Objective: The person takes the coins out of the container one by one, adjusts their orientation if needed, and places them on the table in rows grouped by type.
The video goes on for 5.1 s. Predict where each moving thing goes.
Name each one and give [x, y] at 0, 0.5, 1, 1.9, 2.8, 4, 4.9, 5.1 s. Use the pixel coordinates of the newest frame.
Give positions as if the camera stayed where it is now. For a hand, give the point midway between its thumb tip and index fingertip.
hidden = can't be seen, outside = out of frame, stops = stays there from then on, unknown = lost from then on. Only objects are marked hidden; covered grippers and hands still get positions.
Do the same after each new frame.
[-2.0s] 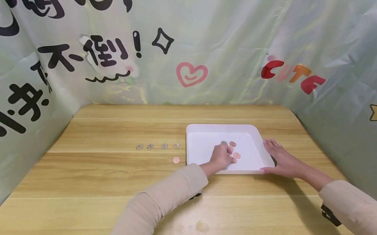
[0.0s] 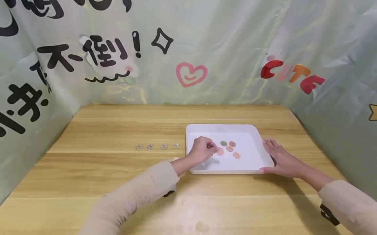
copper coin: [220, 151] [199, 148] [179, 149] [165, 160] stops
left hand: [221, 150] [200, 147] [180, 149] [165, 160] [167, 151] [222, 145] [242, 153] [241, 155]

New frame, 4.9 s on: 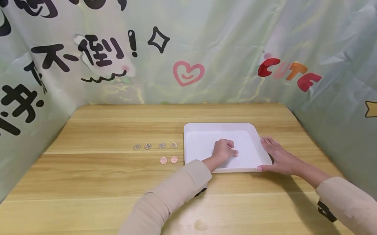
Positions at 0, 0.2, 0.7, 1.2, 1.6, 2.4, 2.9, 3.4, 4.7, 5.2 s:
copper coin: [236, 154] [236, 154] [235, 154] [231, 157] [225, 153] [210, 147] [197, 148] [184, 148] [148, 159] [147, 161]
left hand: [240, 151] [239, 153] [237, 154] [232, 156] [223, 152] [210, 148] [198, 149] [184, 150] [148, 161] [147, 163]

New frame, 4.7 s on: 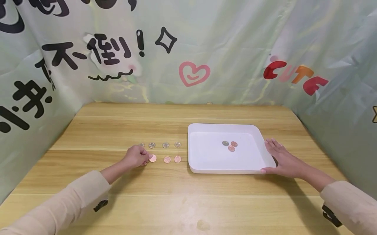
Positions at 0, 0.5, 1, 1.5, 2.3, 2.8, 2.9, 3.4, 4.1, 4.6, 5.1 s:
silver coin: [226, 143] [226, 143] [226, 143] [226, 143] [226, 143] [226, 143] [226, 143] [226, 143] [226, 143] [226, 143] [219, 137]
left hand: [152, 160] [151, 162] [155, 151] [174, 145] [216, 139] [230, 134] [231, 134] [231, 142] [229, 144] [228, 142] [221, 137]

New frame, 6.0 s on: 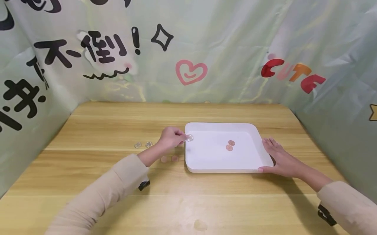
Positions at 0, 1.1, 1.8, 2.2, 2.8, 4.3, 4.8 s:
silver coin: [190, 138] [151, 150] [136, 152] [129, 150] [124, 145] hidden [124, 146]
left hand: [190, 139] [151, 151] [135, 154] [128, 152] [123, 148] [150, 140] [170, 139]

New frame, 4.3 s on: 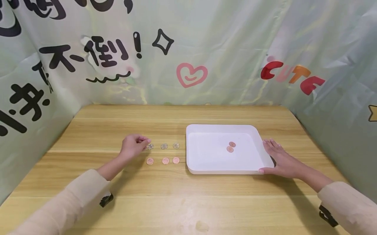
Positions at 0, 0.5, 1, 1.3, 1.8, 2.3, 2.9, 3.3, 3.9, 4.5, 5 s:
copper coin: [230, 149] [230, 149] [230, 149] [230, 149] [230, 149] [230, 149] [230, 149] [231, 150] [231, 152] [227, 150] [217, 152]
left hand: [151, 142] [171, 140] [193, 141] [201, 142] [215, 142] [230, 141] [233, 149] [235, 149] [234, 149] [228, 150] [218, 152]

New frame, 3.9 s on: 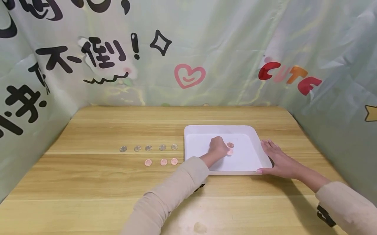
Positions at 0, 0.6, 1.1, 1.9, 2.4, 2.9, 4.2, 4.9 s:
copper coin: [230, 152] [225, 151] [215, 153] [196, 153] [182, 155] [167, 156] [136, 162] [136, 164]
left hand: [232, 150] [227, 151] [216, 153] [197, 153] [183, 156] [167, 157] [135, 164] [136, 161]

